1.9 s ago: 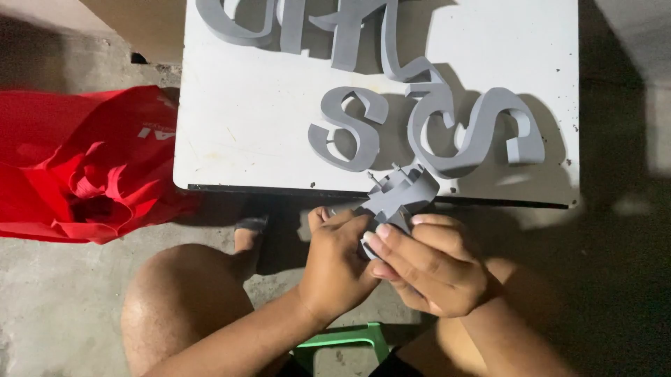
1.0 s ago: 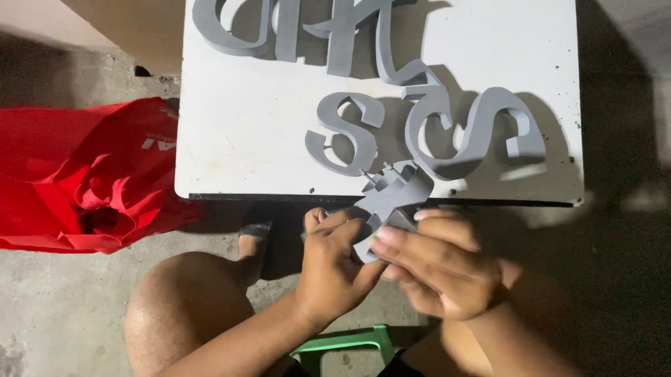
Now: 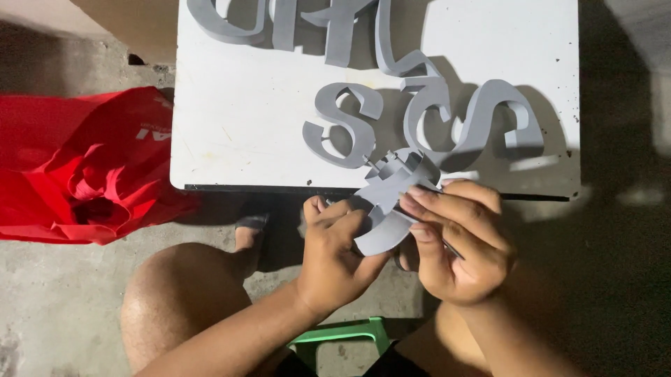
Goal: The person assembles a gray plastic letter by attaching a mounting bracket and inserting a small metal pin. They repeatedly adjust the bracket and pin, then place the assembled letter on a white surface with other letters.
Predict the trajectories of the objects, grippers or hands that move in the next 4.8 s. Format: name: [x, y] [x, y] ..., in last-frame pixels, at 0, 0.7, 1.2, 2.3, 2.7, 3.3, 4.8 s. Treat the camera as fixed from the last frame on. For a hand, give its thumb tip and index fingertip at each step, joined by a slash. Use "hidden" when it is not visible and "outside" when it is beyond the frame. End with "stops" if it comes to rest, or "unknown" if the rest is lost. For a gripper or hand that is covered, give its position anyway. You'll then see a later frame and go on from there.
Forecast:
folded dark gray sandpaper: [428, 215] [409, 222] [450, 218] [397, 214] [409, 205] [392, 219] [401, 215]
right hand: [423, 224]/[409, 201] [385, 270]/[381, 235] [436, 253]/[432, 219] [382, 261]/[373, 233] [395, 250]/[383, 222] [384, 252]/[373, 223] [386, 258]/[387, 231]

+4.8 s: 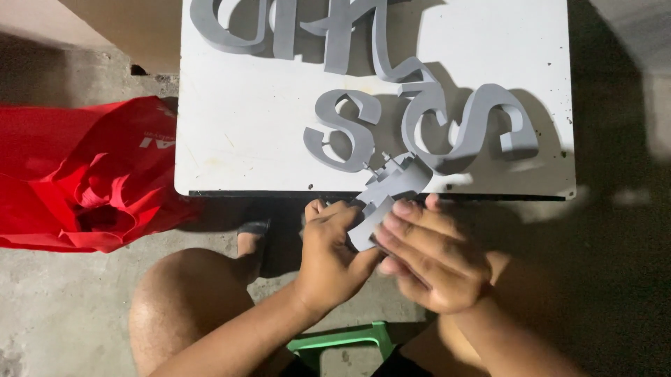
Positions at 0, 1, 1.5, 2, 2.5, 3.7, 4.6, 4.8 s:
gray letter S with mounting bolts: [388, 194] [404, 219] [418, 231] [423, 222] [377, 166] [384, 138] [393, 152] [393, 153]
folded dark gray sandpaper: [396, 222] [521, 157] [484, 170] [493, 165] [447, 244] [380, 206] [378, 204] [367, 210]
left hand: [390, 243]/[358, 243] [411, 258]/[365, 260] [400, 258]/[382, 267] [414, 262]/[412, 209] [380, 215]/[362, 216] [373, 196]/[363, 203] [371, 206]/[354, 213] [379, 215]/[357, 208]
right hand: [382, 266]/[383, 239] [545, 158]/[518, 139] [513, 164]/[472, 151] [517, 160]/[472, 164] [464, 295]/[448, 249] [362, 210]/[360, 190] [369, 217]/[351, 193] [363, 231]/[340, 210]

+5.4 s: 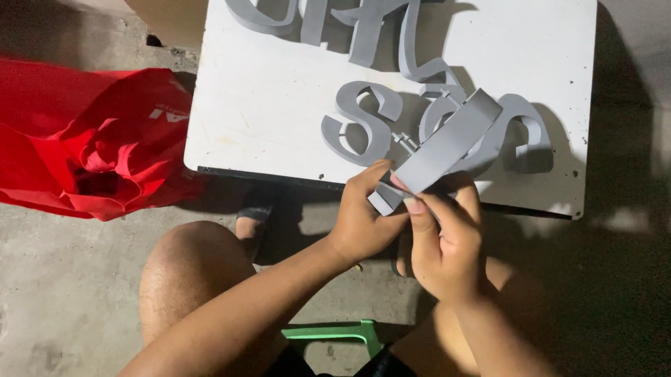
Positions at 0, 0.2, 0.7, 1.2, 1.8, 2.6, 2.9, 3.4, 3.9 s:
gray letter S with mounting bolts: [441, 150] [445, 155] [451, 156] [443, 153] [437, 147] [421, 134] [407, 134] [440, 143] [438, 146]
folded dark gray sandpaper: [415, 187] [413, 201] [418, 202] [413, 196] [420, 189] [415, 215] [429, 212] [420, 227] [402, 200]
left hand: [415, 197]/[392, 203] [420, 216]/[382, 202] [418, 207]/[384, 203] [416, 205]/[395, 204] [414, 194]/[398, 199] [407, 193]/[397, 181] [420, 229]/[418, 172] [413, 238]/[415, 192] [407, 229]/[415, 184]
right hand: [418, 202]/[402, 180] [405, 223]/[391, 198] [407, 223]/[393, 193] [416, 210]/[396, 189] [426, 202]/[407, 178] [429, 215]/[415, 196] [414, 228]/[419, 193] [419, 236]/[417, 205] [403, 220]/[403, 176]

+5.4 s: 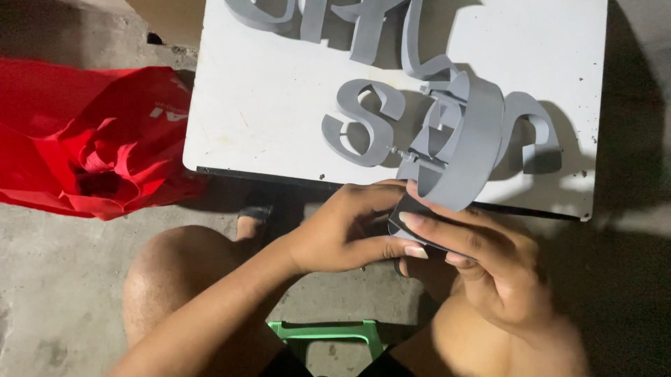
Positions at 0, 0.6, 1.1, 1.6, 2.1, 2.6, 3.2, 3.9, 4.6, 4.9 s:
gray letter S with mounting bolts: [451, 152] [457, 157] [459, 149] [456, 153] [458, 162] [462, 169] [446, 156] [457, 209] [477, 204] [445, 228]
folded dark gray sandpaper: [421, 221] [424, 219] [429, 205] [437, 214] [431, 221] [424, 231] [430, 221] [530, 136] [547, 132] [476, 186]
left hand: [417, 252]/[422, 231] [416, 255]/[421, 234] [425, 257]/[427, 237] [419, 254]/[422, 223] [420, 262]/[414, 235] [421, 268]/[425, 237] [411, 245]/[411, 228] [390, 228]/[424, 245] [421, 212]/[405, 241] [420, 224]/[440, 214]
right hand: [461, 255]/[412, 217] [458, 245]/[415, 217] [478, 217]/[441, 193] [459, 228]/[436, 204] [466, 224]/[426, 206] [453, 242]/[422, 223] [470, 245]/[436, 222] [580, 173]/[511, 143] [594, 155]/[553, 168] [497, 206]/[460, 167]

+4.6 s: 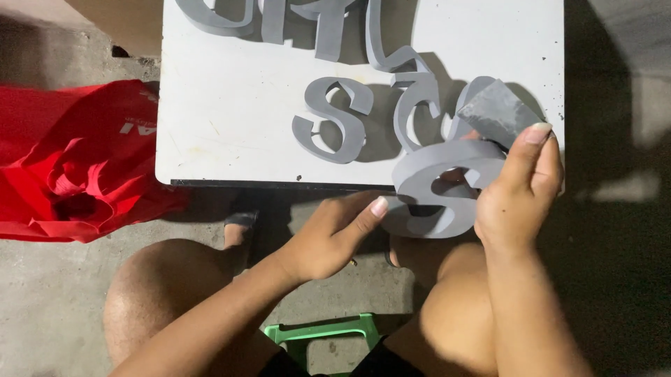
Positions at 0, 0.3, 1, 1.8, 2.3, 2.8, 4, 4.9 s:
gray letter S with mounting bolts: [438, 191] [408, 218] [320, 139] [317, 139] [323, 149] [324, 144] [334, 134] [339, 134]
folded dark gray sandpaper: [499, 113] [430, 173] [488, 179] [412, 196] [408, 181] [404, 165] [369, 160] [375, 156]
left hand: [383, 204]/[373, 234] [382, 216]/[409, 204] [224, 172]/[344, 119] [235, 204]/[324, 98] [254, 221]/[331, 104] [262, 206]/[331, 105] [279, 183]/[327, 98] [301, 182]/[320, 104]
right hand: [542, 132]/[509, 148] [448, 191]/[416, 156] [498, 200]/[490, 161] [400, 214]/[407, 199] [385, 208]/[410, 192] [387, 192]/[394, 178] [361, 168]/[362, 205] [359, 168]/[351, 149]

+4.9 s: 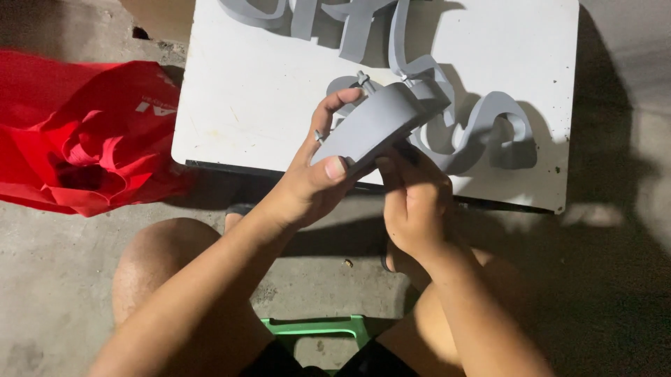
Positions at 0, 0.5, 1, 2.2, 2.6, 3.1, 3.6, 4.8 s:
left hand: [343, 165]/[359, 97] [339, 165]/[350, 92] [343, 175]/[352, 97] [330, 152]/[351, 103] [324, 158]/[343, 94] [322, 164]/[341, 89] [322, 159]/[340, 99] [329, 163]/[341, 89]
right hand: [387, 163]/[379, 144] [385, 161]/[391, 196] [396, 166]/[384, 159] [377, 165]/[371, 150] [374, 164]/[371, 181] [382, 156]/[376, 140] [380, 150]/[370, 176] [378, 160]/[366, 167]

